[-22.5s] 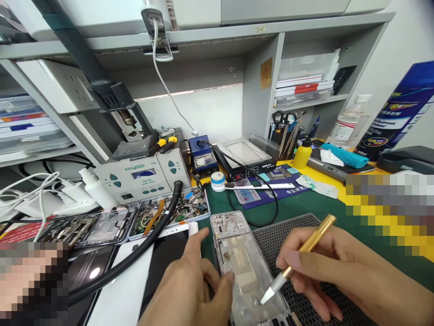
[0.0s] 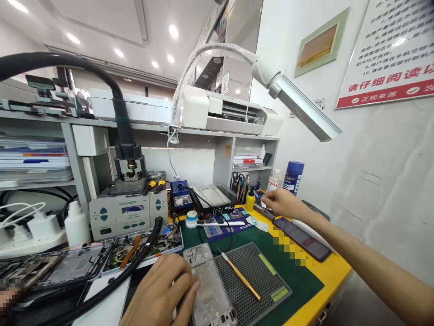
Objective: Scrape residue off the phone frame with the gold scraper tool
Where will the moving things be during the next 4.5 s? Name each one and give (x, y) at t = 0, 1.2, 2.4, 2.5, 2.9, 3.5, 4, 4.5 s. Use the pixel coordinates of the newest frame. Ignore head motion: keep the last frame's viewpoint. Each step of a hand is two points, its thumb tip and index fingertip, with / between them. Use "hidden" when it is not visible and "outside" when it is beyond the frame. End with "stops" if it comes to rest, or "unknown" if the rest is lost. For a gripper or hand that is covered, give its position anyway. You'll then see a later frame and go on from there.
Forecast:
metal tweezers: hidden hidden (249, 226) (246, 262) (254, 280) (256, 283) (258, 283) (261, 287)
left hand: (188, 282)/(199, 289) (187, 277)/(193, 283) (201, 298)/(201, 315) (201, 301)/(201, 319) (197, 302)/(206, 320) (198, 308)/outside (200, 300)/(207, 319) (200, 302)/(207, 322)
right hand: (258, 203)/(259, 199) (244, 172)/(244, 170) (238, 251)/(241, 257) (237, 281)/(237, 282) (242, 309)/(238, 297) (246, 317)/(238, 302) (244, 316)/(236, 302) (250, 320)/(238, 301)

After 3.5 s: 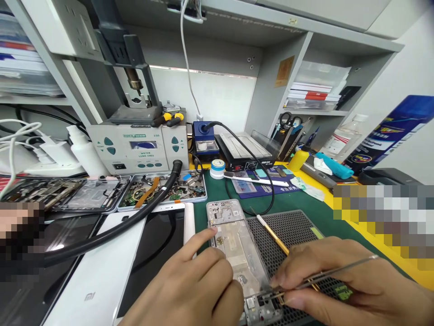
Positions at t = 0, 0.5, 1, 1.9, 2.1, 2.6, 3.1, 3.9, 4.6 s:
metal tweezers: (319, 276) (327, 280) (327, 284) (330, 286) (330, 286) (333, 289) (338, 292) (337, 293) (339, 296)
right hand: (296, 312)/(283, 287) (295, 312)/(283, 291) (298, 313)/(283, 287) (302, 315)/(286, 285) (302, 321)/(288, 293) (300, 320)/(284, 293) (302, 319)/(290, 301) stops

